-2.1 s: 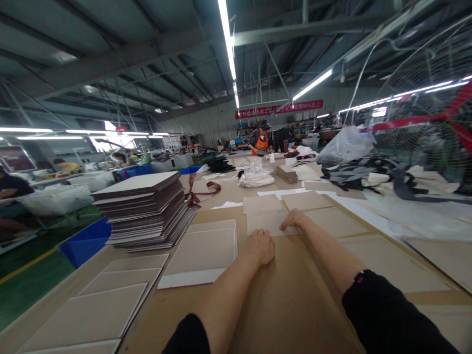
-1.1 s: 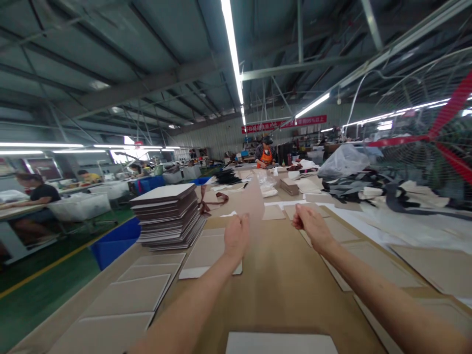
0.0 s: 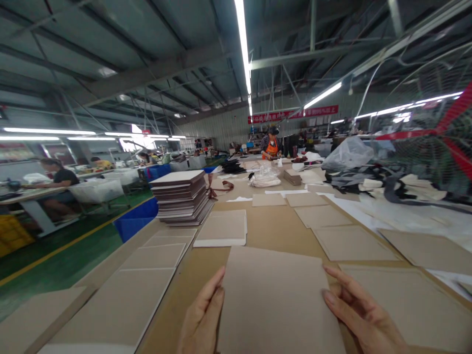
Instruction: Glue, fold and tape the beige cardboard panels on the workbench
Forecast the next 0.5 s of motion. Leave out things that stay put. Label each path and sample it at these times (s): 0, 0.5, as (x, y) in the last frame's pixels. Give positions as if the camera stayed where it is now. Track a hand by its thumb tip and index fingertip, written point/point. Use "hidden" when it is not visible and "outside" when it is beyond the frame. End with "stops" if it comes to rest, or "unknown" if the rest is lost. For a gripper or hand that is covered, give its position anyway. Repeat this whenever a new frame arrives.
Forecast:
beige cardboard panel: (276, 305) (280, 349)
left hand: (221, 282)/(224, 269) (229, 327)/(230, 315)
right hand: (327, 294)/(324, 270) (340, 352)/(333, 323)

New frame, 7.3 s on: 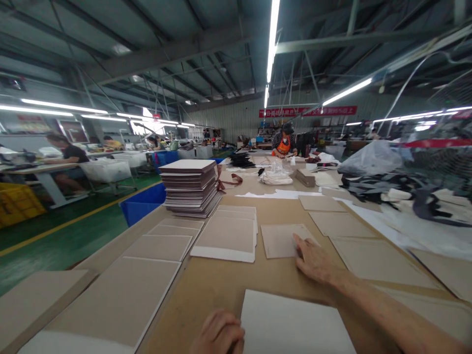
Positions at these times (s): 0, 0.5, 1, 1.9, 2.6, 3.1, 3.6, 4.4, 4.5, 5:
beige cardboard panel: (288, 240) (294, 246) (301, 244) (278, 254) (352, 304) outside outside (298, 339) (298, 336) (295, 321)
right hand: (300, 258)/(294, 236) (318, 240)/(317, 237) unknown

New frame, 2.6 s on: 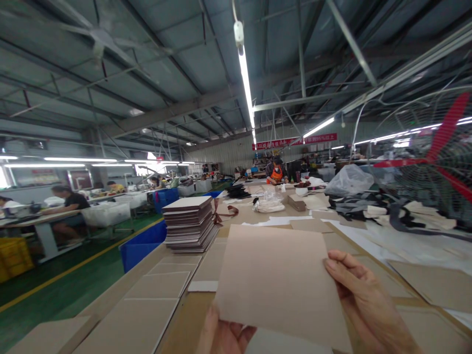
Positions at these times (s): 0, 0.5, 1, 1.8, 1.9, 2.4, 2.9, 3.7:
beige cardboard panel: (279, 282) (276, 337) outside outside outside (278, 345) (278, 345) outside
right hand: (326, 261)/(326, 255) (326, 313)/(320, 299) outside outside outside outside outside/(326, 346) outside/(327, 348)

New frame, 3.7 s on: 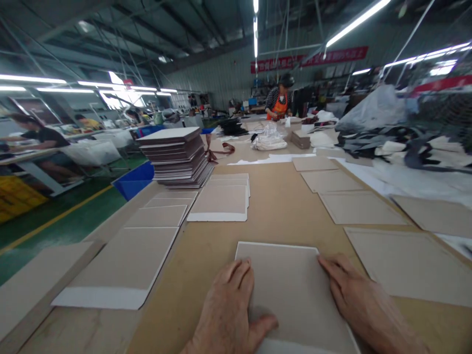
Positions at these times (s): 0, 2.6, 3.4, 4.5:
beige cardboard panel: (286, 292) (217, 208) stops
beige cardboard panel: (406, 262) (394, 255) (407, 262) (292, 224)
left hand: (270, 322)/(255, 272) (324, 286)/(328, 266) (434, 313)/(388, 270) (303, 243)/(301, 226)
right hand: (330, 273)/(315, 261) (464, 282)/(468, 272) outside (385, 236)/(365, 224)

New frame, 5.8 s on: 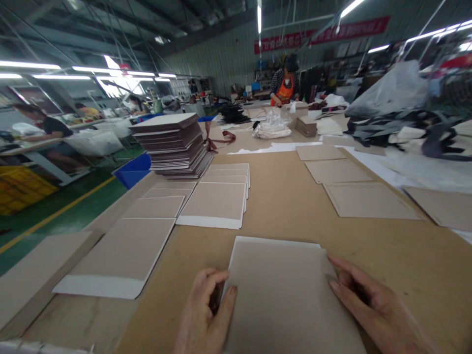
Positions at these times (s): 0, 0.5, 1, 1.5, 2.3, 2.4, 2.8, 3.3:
beige cardboard panel: (280, 298) (282, 290) (281, 287) (278, 284) (281, 289) (279, 289) (281, 287) (281, 287)
left hand: (233, 287)/(233, 279) (235, 277)/(236, 271) (234, 277)/(235, 270) (233, 278)/(235, 270) (232, 276)/(233, 260) (232, 280)/(244, 261) (243, 295)/(253, 272) (240, 297)/(246, 276)
right hand: (334, 280)/(327, 263) (326, 274)/(322, 260) (327, 277)/(323, 262) unknown

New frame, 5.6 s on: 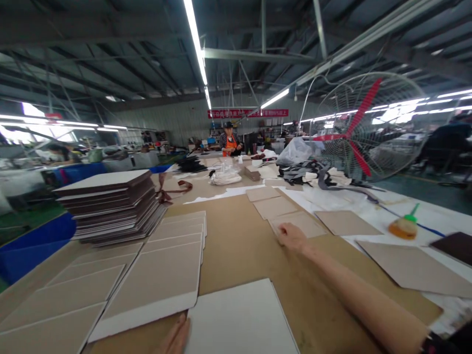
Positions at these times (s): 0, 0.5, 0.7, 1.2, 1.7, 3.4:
beige cardboard panel: (299, 225) (296, 226) (292, 228) (293, 227) (288, 230) (312, 283)
right hand: (277, 235)/(278, 233) (321, 225)/(319, 225) (306, 221)/(309, 217) (304, 221)/(306, 218) (303, 214)/(304, 216) (364, 258)/(346, 244)

